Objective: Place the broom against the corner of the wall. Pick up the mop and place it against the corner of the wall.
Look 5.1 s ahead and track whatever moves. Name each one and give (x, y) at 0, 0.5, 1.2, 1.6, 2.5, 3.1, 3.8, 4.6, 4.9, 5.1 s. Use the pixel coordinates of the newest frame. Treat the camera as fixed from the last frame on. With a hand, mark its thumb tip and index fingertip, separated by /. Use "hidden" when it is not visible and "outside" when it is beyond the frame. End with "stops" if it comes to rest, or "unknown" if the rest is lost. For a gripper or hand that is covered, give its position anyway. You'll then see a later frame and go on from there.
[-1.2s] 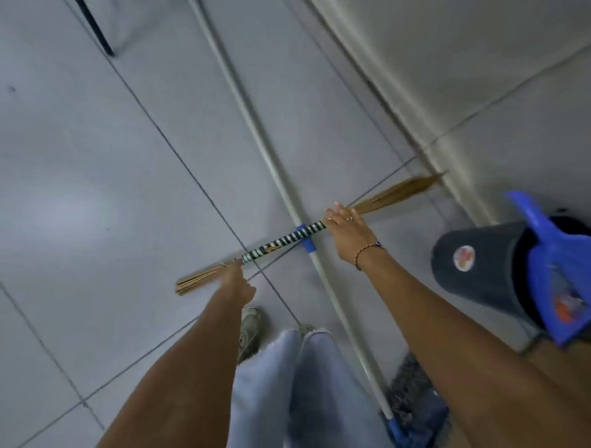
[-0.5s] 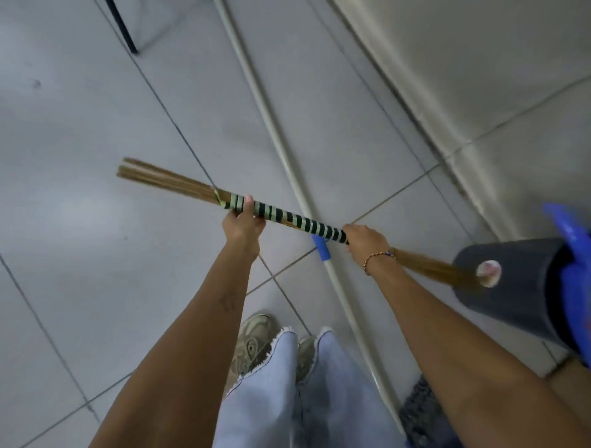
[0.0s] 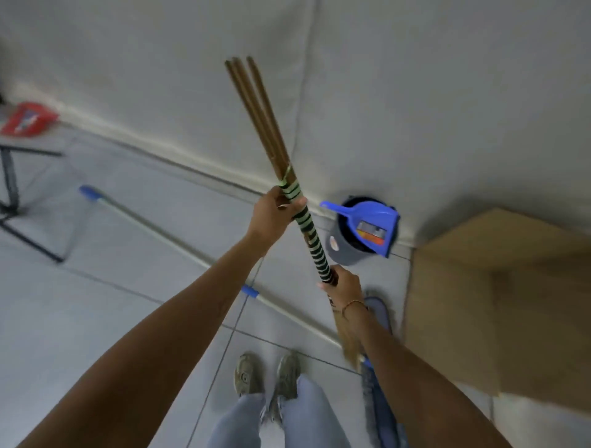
stick broom with green and black striped wrap: (314, 245) (491, 377) outside outside (576, 260) (526, 257) (517, 267) stops
left hand: (305, 201)/(298, 200) outside outside outside outside outside outside (402, 428)/(367, 391) (288, 383)/(268, 364) (244, 336)/(226, 324)
right hand: (318, 287)/(324, 277) outside outside outside outside (566, 267)/(562, 268) outside (453, 409)/(432, 387) (347, 365)/(338, 361) (316, 330)/(316, 333)

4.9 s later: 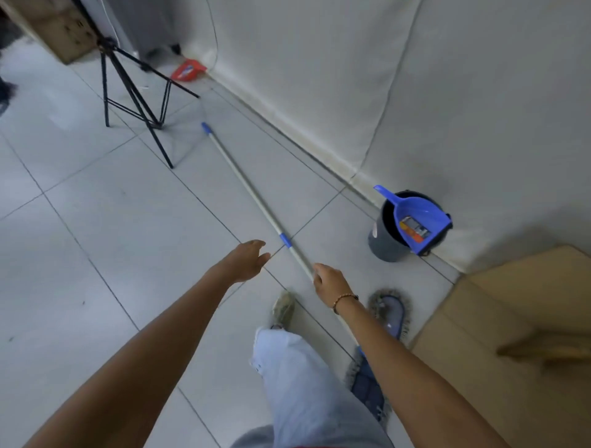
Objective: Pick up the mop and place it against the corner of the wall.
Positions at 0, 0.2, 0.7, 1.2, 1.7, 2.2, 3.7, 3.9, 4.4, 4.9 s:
blue flat mop with long white handle: (285, 240) (285, 240) (285, 240) (285, 240) (290, 228) (372, 171) outside outside outside outside
left hand: (268, 254)/(262, 242) (255, 220)/(248, 212) (263, 182)/(258, 184) (273, 209)/(263, 213) (274, 194)/(273, 197) (385, 99)/(385, 96) outside outside outside outside
right hand: (319, 275)/(315, 273) (310, 249)/(310, 254) (321, 215)/(321, 216) (305, 246)/(309, 243) (302, 254)/(304, 255) (365, 219)/(367, 219) outside outside outside outside

